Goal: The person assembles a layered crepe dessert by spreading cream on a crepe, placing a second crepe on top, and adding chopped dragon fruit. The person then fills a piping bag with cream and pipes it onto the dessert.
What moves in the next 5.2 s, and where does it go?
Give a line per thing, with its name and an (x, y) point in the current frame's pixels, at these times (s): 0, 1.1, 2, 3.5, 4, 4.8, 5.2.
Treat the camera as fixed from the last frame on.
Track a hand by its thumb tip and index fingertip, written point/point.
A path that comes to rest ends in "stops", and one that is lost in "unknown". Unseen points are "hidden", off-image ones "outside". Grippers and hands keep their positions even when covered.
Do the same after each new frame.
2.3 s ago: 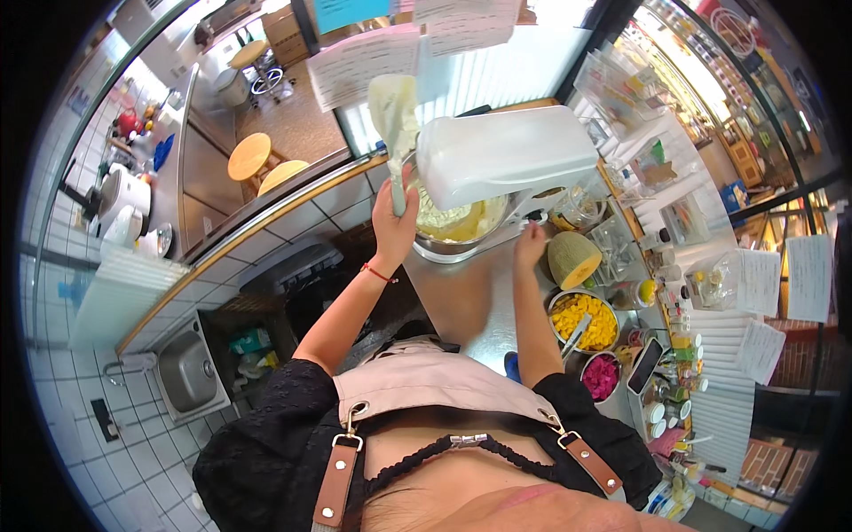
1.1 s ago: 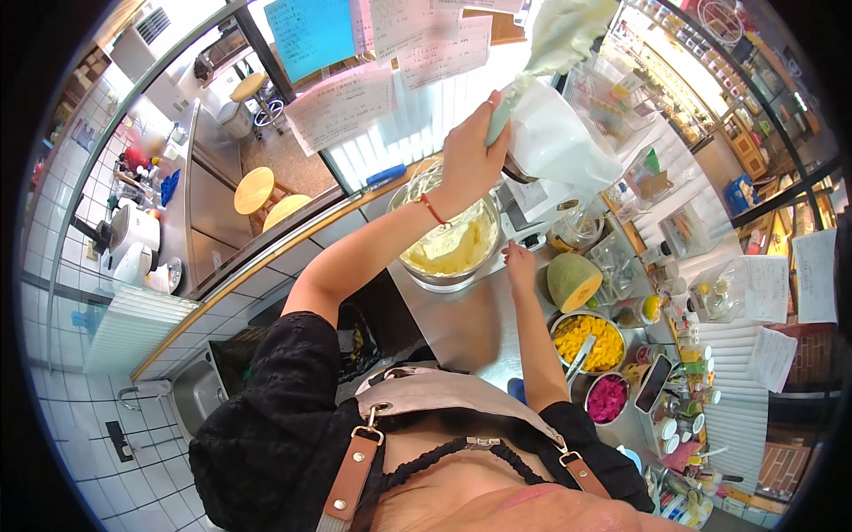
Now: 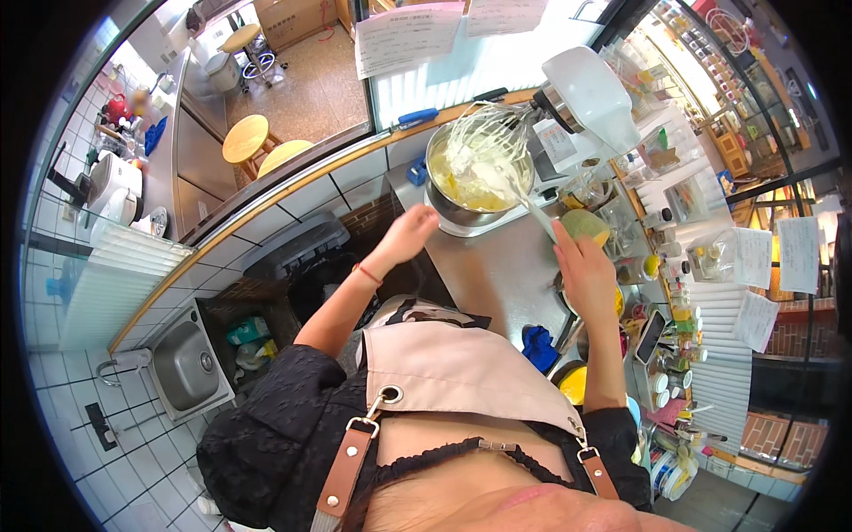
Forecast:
pale green silicone spatula: (519, 194) (508, 174) (491, 178) (466, 178) (496, 194) (509, 191) (507, 191)
left hand: (435, 220)/(433, 215) (437, 163)/(434, 172) (440, 162)/(437, 170) (446, 165)/(445, 173) (436, 168)/(433, 175) (429, 168)/(426, 174) (435, 165)/(433, 170)
right hand: (560, 252)/(560, 223) (536, 192)/(527, 182) (515, 199)/(514, 198) (488, 189)/(489, 190) (526, 216)/(518, 204) (536, 237)/(531, 221) (522, 218)/(521, 204)

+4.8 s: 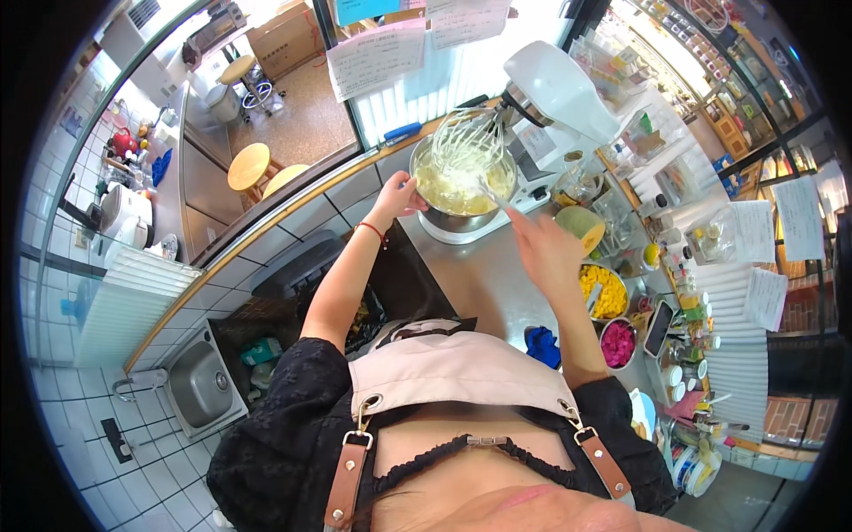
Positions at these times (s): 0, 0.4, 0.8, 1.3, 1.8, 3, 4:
pale green silicone spatula: (487, 192) (487, 193) (481, 191) (482, 193) (474, 196) (463, 252) (571, 316)
steel mixing bowl of whipped cream: (463, 180) (469, 171) (463, 175) (461, 173) (462, 179) (396, 227) (538, 297)
left hand: (416, 179)/(414, 185) (422, 176)/(421, 181) (415, 177)/(414, 184) (415, 178)/(414, 185) (416, 181)/(414, 190) (352, 208)/(349, 210) (491, 287)/(489, 299)
right hand: (518, 233)/(513, 218) (505, 217)/(503, 204) (500, 216)/(499, 202) (512, 223)/(511, 211) (492, 210)/(491, 208) (475, 277)/(475, 279) (595, 346)/(598, 356)

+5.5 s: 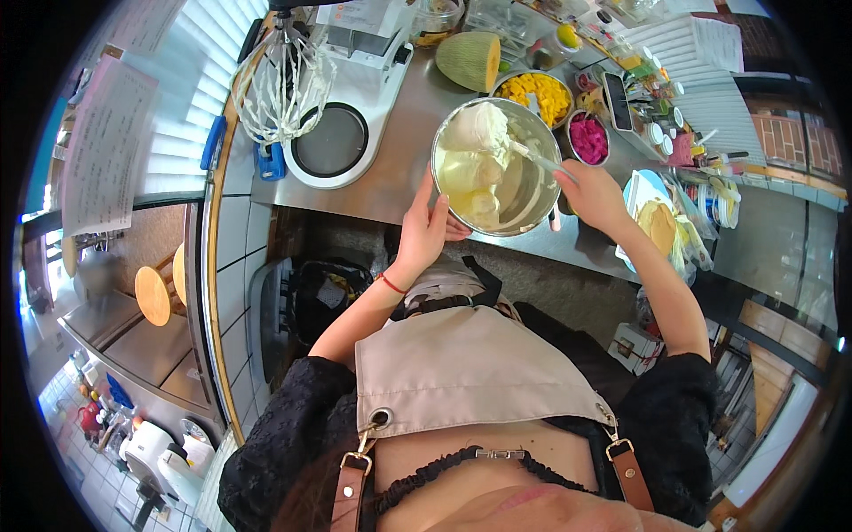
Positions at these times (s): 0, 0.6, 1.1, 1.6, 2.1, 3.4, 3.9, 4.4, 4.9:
pale green silicone spatula: (522, 150) (511, 166) (544, 161) (507, 142) (541, 161) (510, 170) (545, 199) stops
left hand: (446, 199)/(436, 165) (444, 193)/(434, 160) (445, 189)/(437, 157) (450, 193)/(438, 159) (451, 192)/(440, 158) (459, 195)/(446, 159) (436, 209)/(433, 207) (502, 219)/(491, 199) (544, 237)/(540, 232)
right hand: (550, 190)/(555, 195) (560, 175)/(561, 169) (573, 178)/(581, 183) (533, 153)/(528, 171) (572, 170)/(576, 173) (547, 188)/(556, 193) (572, 203)/(562, 204) (522, 227)/(518, 231) (602, 278)/(599, 281)

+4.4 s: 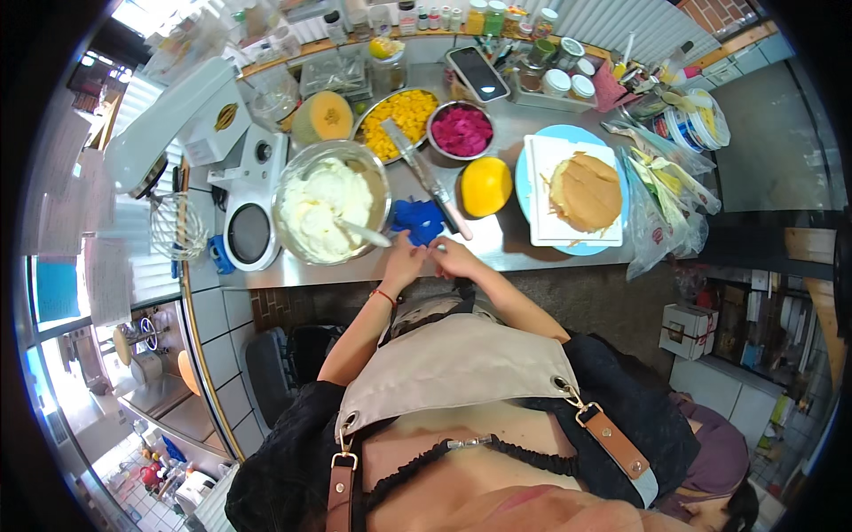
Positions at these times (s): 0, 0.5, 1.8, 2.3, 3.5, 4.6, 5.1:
blue cleaning cloth: (417, 219) (417, 219) (417, 219) (417, 219) (558, 232) (595, 261) (629, 232)
bunch of plastic piping bags: (664, 197) (664, 197) (690, 196) (682, 192) (689, 190) stops
left hand: (421, 248)/(407, 231) (459, 251)/(457, 248) (508, 217)/(501, 213) (493, 226)/(492, 224) (528, 252)/(522, 221) (560, 232)/(578, 236) (553, 225)/(572, 231)
right hand: (431, 250)/(434, 254) (572, 271)/(573, 275) (643, 205)/(644, 201) (681, 166)/(680, 152) (600, 244)/(596, 214) (604, 261)/(601, 241) (616, 250)/(624, 226)

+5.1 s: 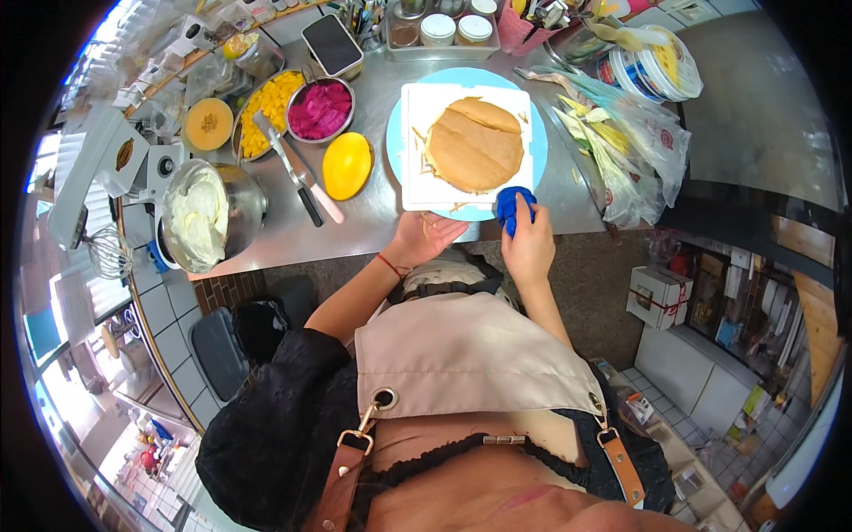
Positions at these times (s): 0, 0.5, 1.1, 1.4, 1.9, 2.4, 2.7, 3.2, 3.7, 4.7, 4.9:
blue cleaning cloth: (514, 207) (480, 214) (493, 213) (488, 233) (513, 202) (490, 206) (509, 198) (508, 191) (471, 214) (499, 219) (439, 246)
round golden cake layers: (475, 145) (478, 145) (486, 138) (485, 135) (486, 134) (483, 129) (480, 126) (477, 125) (467, 129) stops
left hand: (430, 198)/(459, 202) (416, 201)/(440, 193) (433, 201)/(459, 206) (436, 199)/(464, 205) (427, 195)/(451, 196) (434, 196)/(459, 202) (422, 196)/(446, 196) (419, 187)/(441, 187) (451, 195)/(476, 204) (421, 192)/(444, 196) (424, 190)/(447, 192)
right hand: (507, 227)/(518, 197) (495, 232)/(490, 200) (506, 231)/(501, 200) (499, 238)/(499, 213) (513, 213)/(516, 185) (497, 216)/(498, 190) (512, 209)/(513, 181) (507, 197)/(515, 169) (481, 217)/(481, 189) (498, 216)/(506, 202) (458, 236)/(453, 213)

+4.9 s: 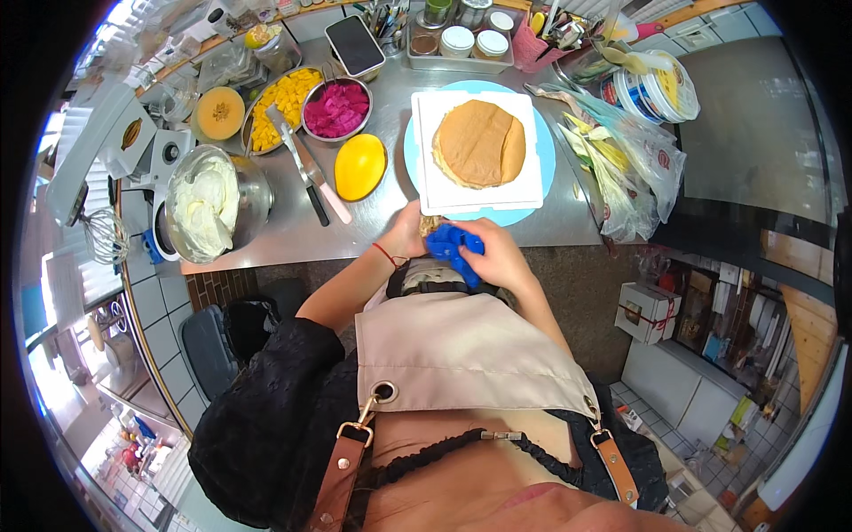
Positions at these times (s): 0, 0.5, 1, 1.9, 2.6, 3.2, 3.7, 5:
blue cleaning cloth: (454, 249) (527, 231) (526, 252) (502, 258) (391, 252) (342, 278) (230, 355) (435, 217)
left hand: (433, 196)/(455, 200) (424, 196)/(448, 205) (409, 194)/(427, 202) (447, 224)/(464, 228) (386, 246)/(404, 244) (346, 268)/(347, 263) (242, 360)/(245, 342) (343, 233)/(325, 213)
right hand: (469, 242)/(465, 219) (522, 235)/(530, 217) (527, 252)/(526, 231) (511, 259)/(509, 236) (409, 260)/(393, 239) (359, 280)/(335, 270) (240, 354)/(225, 356) (431, 235)/(450, 198)

